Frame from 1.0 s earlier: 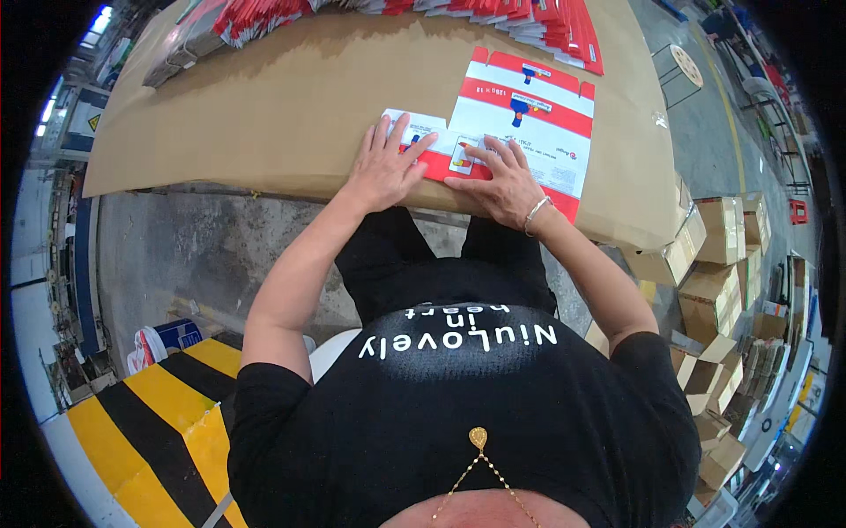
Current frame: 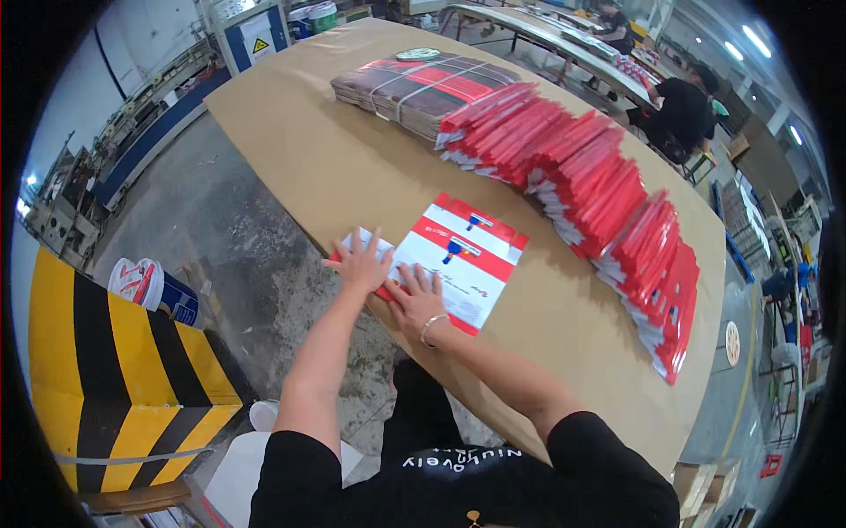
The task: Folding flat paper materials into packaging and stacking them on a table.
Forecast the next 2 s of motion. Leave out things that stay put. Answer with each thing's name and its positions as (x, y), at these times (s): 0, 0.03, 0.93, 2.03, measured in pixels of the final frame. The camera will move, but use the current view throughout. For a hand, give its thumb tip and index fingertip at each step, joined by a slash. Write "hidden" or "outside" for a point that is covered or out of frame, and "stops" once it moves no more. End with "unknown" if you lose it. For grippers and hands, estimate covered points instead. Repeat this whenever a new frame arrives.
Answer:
red and white flat carton: (443, 261) (436, 254) (384, 225) (384, 225)
round metal tin of small rolls: (418, 54) (418, 54) (418, 54) (614, 148)
left hand: (394, 258)/(380, 233) (388, 250)/(374, 226) (343, 212)/(335, 188) (332, 205)/(327, 184)
right hand: (394, 305)/(390, 278) (386, 299)/(383, 272) (427, 75)/(430, 62) (593, 220)/(594, 212)

